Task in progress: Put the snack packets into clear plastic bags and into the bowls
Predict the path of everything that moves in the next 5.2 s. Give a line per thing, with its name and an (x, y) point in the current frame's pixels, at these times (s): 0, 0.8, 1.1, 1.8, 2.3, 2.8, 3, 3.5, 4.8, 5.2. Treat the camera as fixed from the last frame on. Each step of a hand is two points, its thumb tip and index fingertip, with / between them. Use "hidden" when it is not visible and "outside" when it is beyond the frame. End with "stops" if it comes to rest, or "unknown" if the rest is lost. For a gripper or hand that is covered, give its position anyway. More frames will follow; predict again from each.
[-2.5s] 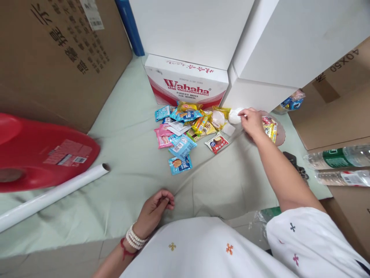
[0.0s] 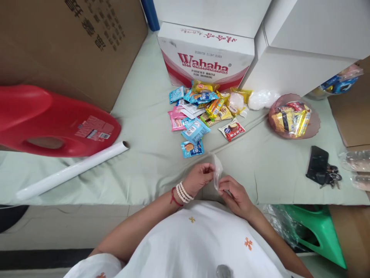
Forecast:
clear plastic bag: (217, 171) (223, 163) (223, 161) (225, 154) (220, 154) (215, 153) (217, 154) (219, 153) (212, 162) (211, 162)
left hand: (224, 173)/(216, 176) (212, 163)/(211, 169) (207, 162)/(206, 163) (204, 156)/(208, 160) (197, 147)/(198, 148) (196, 152)/(198, 153) (198, 153)/(194, 156) (191, 149)/(197, 155) (203, 162)/(202, 159) (203, 157)/(208, 162)
right hand: (222, 192)/(219, 195) (230, 168)/(231, 170) (234, 169)/(235, 173) (247, 160)/(247, 163) (255, 194)/(257, 202) (226, 171)/(221, 170) (238, 174)/(232, 169) (245, 171)/(239, 169) (211, 159)/(213, 159) (211, 159)/(213, 159)

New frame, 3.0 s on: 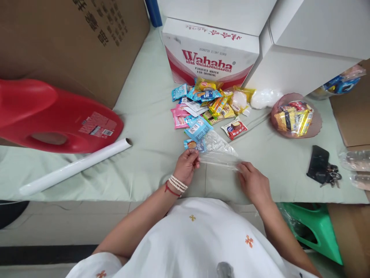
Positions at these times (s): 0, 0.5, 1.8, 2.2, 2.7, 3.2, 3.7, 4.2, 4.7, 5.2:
clear plastic bag: (220, 152) (222, 151) (215, 160) (214, 159) (212, 163) (215, 162) (214, 157) (227, 162) (221, 164) (234, 164)
left hand: (201, 151)/(197, 153) (195, 146)/(200, 153) (207, 160)/(205, 156) (207, 155)/(211, 159) (210, 156)/(205, 159) (197, 155)/(192, 155) (198, 156)/(201, 168) (200, 147)/(196, 155) (200, 149)/(195, 153) (210, 167)/(214, 164)
right hand: (240, 172)/(234, 167) (248, 168)/(242, 166) (214, 156)/(216, 156) (215, 157)/(216, 157) (217, 161)/(216, 163) (232, 160)/(233, 161) (223, 158)/(225, 160) (269, 149)/(270, 149) (236, 161)/(236, 161) (237, 172)/(237, 170)

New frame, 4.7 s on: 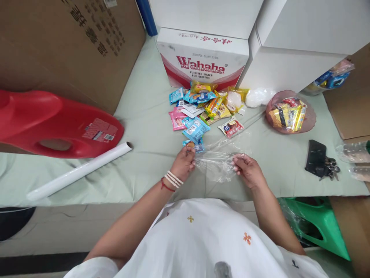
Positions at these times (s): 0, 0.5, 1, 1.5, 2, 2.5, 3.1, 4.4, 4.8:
clear plastic bag: (219, 161) (231, 161) (235, 167) (230, 163) (230, 163) (229, 163) (230, 157) (229, 164) (227, 163)
red and white snack packet: (231, 127) (231, 127) (231, 127) (251, 126) (222, 166) (223, 166) (223, 165) (224, 161) (228, 161)
left hand: (198, 147)/(193, 152) (209, 166)/(213, 163) (208, 179)/(216, 161) (212, 175)/(214, 158) (202, 177)/(211, 159) (197, 168)/(199, 170) (208, 164)/(213, 156) (223, 166)/(227, 168) (220, 162)/(226, 160)
right hand: (233, 157)/(234, 158) (235, 169)/(235, 167) (265, 145)/(260, 142) (250, 132)/(249, 120) (229, 175)/(225, 158) (245, 181)/(240, 182) (227, 142)/(231, 133) (238, 173)/(231, 164) (230, 160)/(229, 164)

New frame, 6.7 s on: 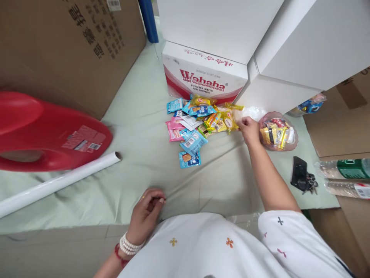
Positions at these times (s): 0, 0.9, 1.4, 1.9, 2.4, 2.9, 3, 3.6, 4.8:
clear plastic bag: (238, 116) (220, 173) (218, 170) (216, 164) (220, 174) (221, 165) (221, 166) (218, 167) (210, 172)
left hand: (163, 197)/(165, 197) (214, 177)/(215, 179) (217, 171)/(214, 172) (206, 173)/(203, 175) (219, 181)/(219, 177) (204, 163)/(197, 165) (204, 165)/(199, 167) (198, 160)/(194, 163) (211, 181)/(203, 183)
right hand: (234, 120)/(236, 122) (224, 176)/(222, 178) (225, 178)/(222, 180) (231, 166)/(230, 167) (228, 174)/(223, 172) (244, 167)/(241, 167) (247, 164)/(247, 162) (241, 163)/(240, 166) (219, 167)/(220, 168)

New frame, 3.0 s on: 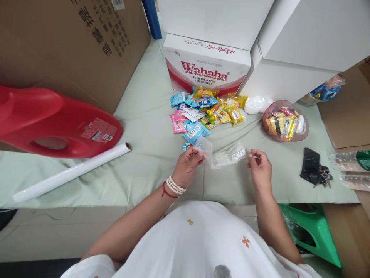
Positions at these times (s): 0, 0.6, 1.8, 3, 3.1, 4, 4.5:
clear plastic bag: (223, 154) (217, 154) (210, 161) (213, 167) (214, 167) (208, 167) (210, 168)
left hand: (205, 152)/(201, 156) (198, 146)/(196, 150) (212, 168)/(206, 172) (203, 173)/(199, 165) (204, 172)/(200, 165) (193, 165)/(189, 158) (186, 170)/(186, 157)
right hand: (250, 154)/(251, 152) (241, 150)/(242, 154) (220, 156)/(223, 157) (232, 166)/(235, 161) (233, 167)/(233, 163) (226, 169)/(227, 171) (245, 171)/(245, 173)

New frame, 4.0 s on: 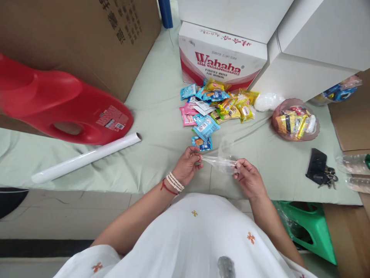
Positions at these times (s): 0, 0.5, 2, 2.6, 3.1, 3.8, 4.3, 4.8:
clear plastic bag: (220, 160) (220, 161) (216, 163) (210, 174) (210, 174) (210, 174) (203, 166) (206, 158)
light blue snack packet: (206, 128) (206, 128) (206, 128) (206, 128) (204, 129) (203, 166) (206, 166) (206, 166)
left hand: (203, 157)/(199, 151) (195, 162)/(195, 150) (192, 155)/(186, 150) (191, 180)/(196, 153) (182, 200)/(195, 169) (185, 186)/(193, 161) (177, 196)/(190, 191) (180, 156)/(178, 158)
right hand: (236, 163)/(235, 165) (253, 166)/(252, 169) (248, 147)/(249, 146) (243, 175)/(239, 171) (218, 136)/(207, 126) (208, 173)/(201, 159) (225, 193)/(220, 189) (229, 161)/(228, 164)

